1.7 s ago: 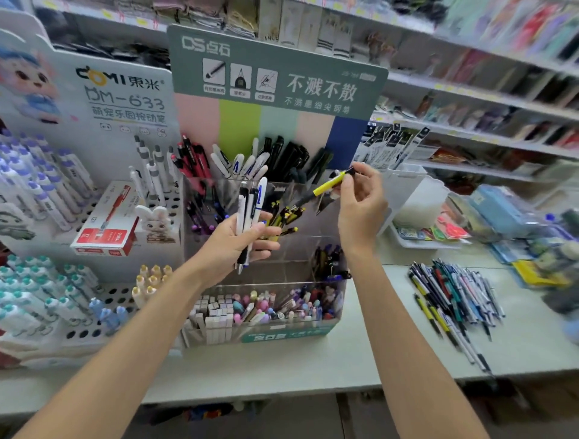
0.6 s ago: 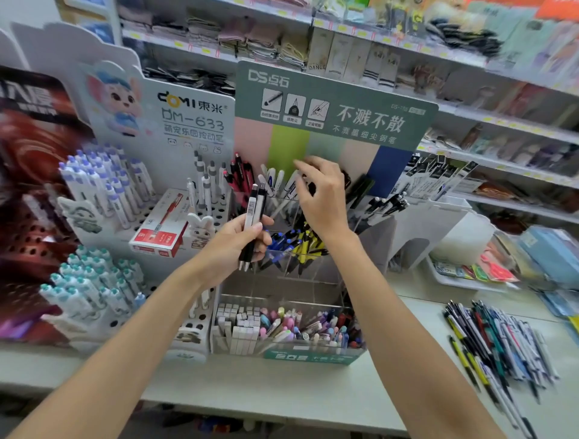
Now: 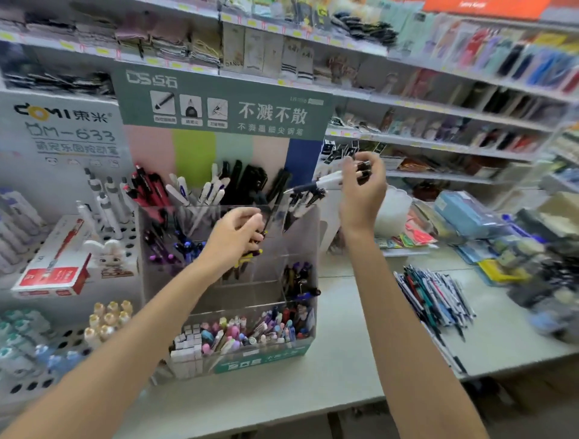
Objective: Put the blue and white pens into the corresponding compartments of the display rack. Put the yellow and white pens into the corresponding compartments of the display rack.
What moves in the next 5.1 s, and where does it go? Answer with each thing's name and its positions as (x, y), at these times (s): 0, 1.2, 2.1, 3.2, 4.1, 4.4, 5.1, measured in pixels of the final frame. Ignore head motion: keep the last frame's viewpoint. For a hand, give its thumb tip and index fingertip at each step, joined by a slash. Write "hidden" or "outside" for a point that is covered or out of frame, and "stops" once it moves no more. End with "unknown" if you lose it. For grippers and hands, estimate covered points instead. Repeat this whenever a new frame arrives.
bunch of black and white pens: (330, 180) (309, 199) (308, 202) hidden hidden hidden hidden
bunch of yellow, white and black pens: hidden hidden hidden (436, 330) (401, 319) (415, 317) (402, 313)
teal pen with black grip: hidden hidden hidden hidden (377, 323) (390, 321) hidden
left hand: (258, 216)/(262, 214) (275, 224)/(280, 218) (327, 243)/(332, 239) (448, 347)/(403, 324) (398, 328)/(386, 317) (413, 310)/(404, 314) (400, 319)/(395, 316)
right hand: (347, 162)/(351, 162) (308, 193)/(327, 168) (378, 247)/(382, 234) (460, 321)/(453, 309) (444, 301)/(434, 291) (441, 299)/(431, 289) (441, 297)/(431, 287)

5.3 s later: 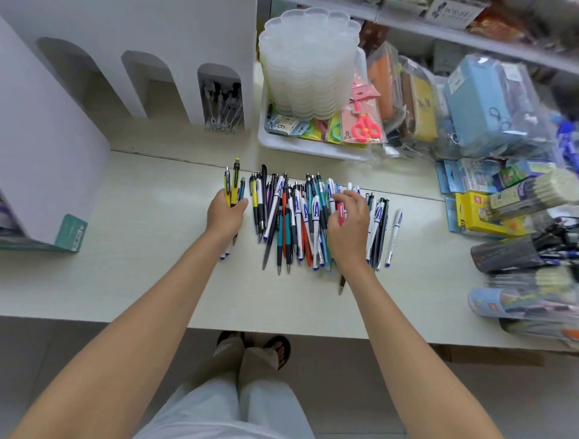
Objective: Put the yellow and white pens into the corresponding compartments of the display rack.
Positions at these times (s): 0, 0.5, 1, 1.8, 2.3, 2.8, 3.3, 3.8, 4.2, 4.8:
bunch of yellow, white and black pens: (232, 204) (264, 206) (255, 208) (214, 170) (181, 199) outside outside outside outside outside
teal pen with black grip: hidden hidden hidden (243, 235) (238, 250) (188, 242) stops
left hand: (243, 198)/(238, 200) (290, 206)/(257, 193) (276, 196)/(263, 193) (231, 157)/(216, 157) (218, 191)/(225, 199) outside outside outside outside outside
right hand: (337, 214)/(331, 198) (321, 206)/(330, 187) (320, 206)/(328, 187) (283, 197)/(287, 188) (240, 177)/(216, 179) outside outside unknown

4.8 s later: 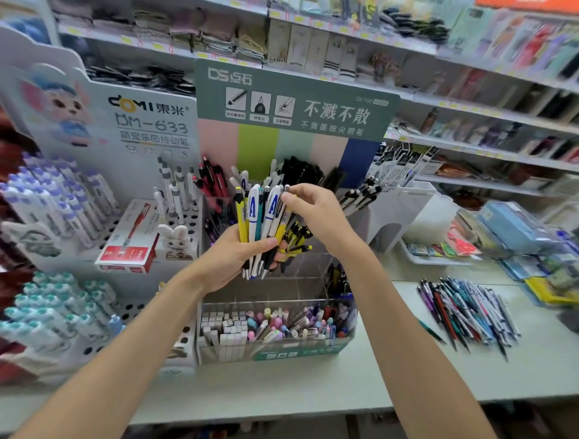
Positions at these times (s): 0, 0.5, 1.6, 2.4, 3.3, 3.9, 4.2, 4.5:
bunch of yellow, white and black pens: (261, 229) (259, 244) (306, 211) (302, 212) (294, 215) (285, 227) (274, 241) (244, 237)
white pen with black tip: (279, 217) (276, 229) (366, 188) (359, 190) (352, 200) hidden hidden hidden
pair of yellow and black pens: hidden hidden (330, 208) (327, 208) (320, 212) (364, 183) (270, 222) (338, 185)
teal click pen: (261, 220) (262, 240) (307, 205) (302, 205) (296, 209) (290, 220) (282, 239) (247, 230)
left hand: (277, 241)/(285, 235) (276, 263)/(281, 260) (321, 218)/(325, 211) (318, 219)/(319, 212) (310, 225)/(315, 217) (304, 240)/(310, 238) (291, 259)/(299, 254) (265, 241)/(269, 235)
right hand: (284, 195)/(279, 197) (263, 220)/(266, 225) (372, 169)/(367, 173) (372, 173)/(375, 162) (365, 168)/(357, 168) (362, 151)/(360, 143) (266, 204)/(266, 208) (357, 159)/(350, 164)

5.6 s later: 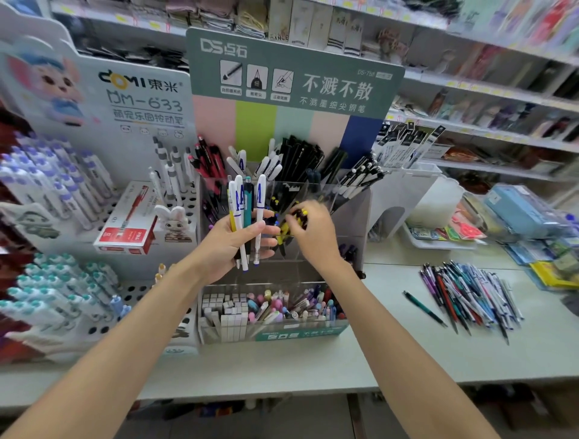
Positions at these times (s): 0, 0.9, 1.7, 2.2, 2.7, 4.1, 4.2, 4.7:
bunch of yellow, white and black pens: (245, 222) (230, 221) (241, 217) (240, 211) (217, 205) (215, 183) (216, 184) (252, 203)
white pens with blue clips: (252, 220) (236, 219) (246, 216) (257, 198) (319, 167) (263, 157) (257, 163) (263, 168)
teal click pen: (248, 213) (233, 212) (245, 209) (250, 204) (233, 195) (226, 175) (228, 176) (269, 193)
yellow and black pen: (233, 222) (216, 221) (228, 218) (224, 211) (203, 206) (204, 183) (205, 184) (245, 203)
left hand: (263, 225)/(272, 216) (247, 224)/(256, 215) (257, 221)/(268, 213) (257, 215)/(272, 220) (236, 203)/(247, 205) (221, 182)/(232, 181) (222, 182)/(232, 181) (261, 200)/(271, 197)
right hand: (287, 215)/(292, 215) (277, 230)/(267, 206) (292, 189)/(299, 174) (247, 180)/(244, 175) (328, 101)/(318, 114) (260, 141)/(268, 119) (260, 143)/(261, 131) (275, 178)/(275, 162)

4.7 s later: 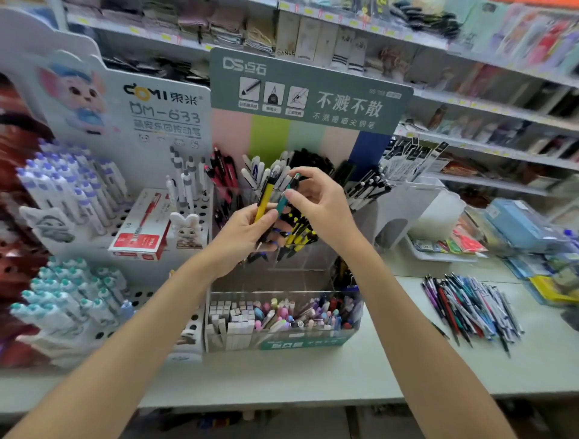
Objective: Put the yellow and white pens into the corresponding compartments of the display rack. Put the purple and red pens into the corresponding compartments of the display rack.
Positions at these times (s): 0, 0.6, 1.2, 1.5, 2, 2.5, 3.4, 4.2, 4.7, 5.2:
teal pen with black grip: (440, 330) (440, 330) (440, 330) (440, 330) (440, 330) (440, 330) (424, 304) (444, 318) (457, 335) (458, 327)
teal click pen: (281, 204) (335, 233) (315, 251) stops
yellow and black pen: (261, 213) (288, 229) (309, 227) (301, 232) (302, 235) (305, 234) hidden hidden hidden hidden
bunch of purple, black and white pens: hidden hidden hidden hidden hidden (441, 305) (441, 305) (444, 307) (446, 309) (445, 291)
red pen: hidden hidden hidden hidden hidden hidden (452, 317) hidden hidden (458, 331)
left hand: (275, 210)/(285, 207) (289, 230)/(294, 225) (264, 237)/(271, 237) (268, 254)/(276, 255) (272, 264)/(276, 263) (310, 268)/(315, 269) (440, 324)/(420, 299) (452, 307)/(428, 300) (450, 308)/(441, 305) (449, 290)/(445, 287)
right hand: (290, 189)/(290, 174) (341, 225)/(355, 201) (316, 215)/(319, 207) (297, 222)/(304, 222) (301, 218)/(297, 211) (369, 250)/(366, 236) (507, 311)/(496, 300) (485, 306)/(476, 294) (484, 304)/(475, 293) (488, 280)/(480, 270)

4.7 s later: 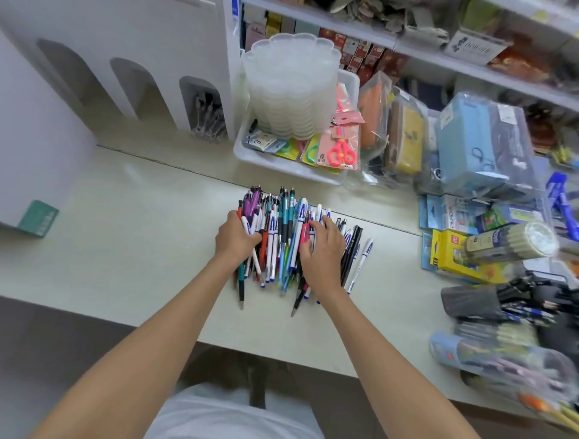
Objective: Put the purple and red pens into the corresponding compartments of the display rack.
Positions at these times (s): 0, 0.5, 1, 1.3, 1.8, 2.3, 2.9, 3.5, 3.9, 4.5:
teal pen with black grip: (242, 267) (212, 257) (186, 261) (205, 203) (223, 172) (169, 150) outside outside outside outside
bunch of purple, black and white pens: (248, 234) (217, 204) (210, 211) (180, 143) (196, 168) (162, 144) outside outside outside outside
red pen: hidden (230, 262) (220, 253) stops
pair of white pens with blue clips: hidden (225, 219) (211, 232) (203, 167) (209, 170) (171, 137) outside outside outside outside
left hand: (257, 234)/(245, 227) (234, 206)/(227, 201) (241, 218)/(236, 208) (207, 139)/(196, 139) (227, 157)/(218, 159) (202, 163)/(198, 153) outside outside outside outside
right hand: (310, 241)/(311, 225) (293, 206)/(292, 188) (218, 157)/(223, 139) (198, 235)/(210, 217) (225, 192)/(229, 168) (211, 166)/(184, 157) outside outside outside outside

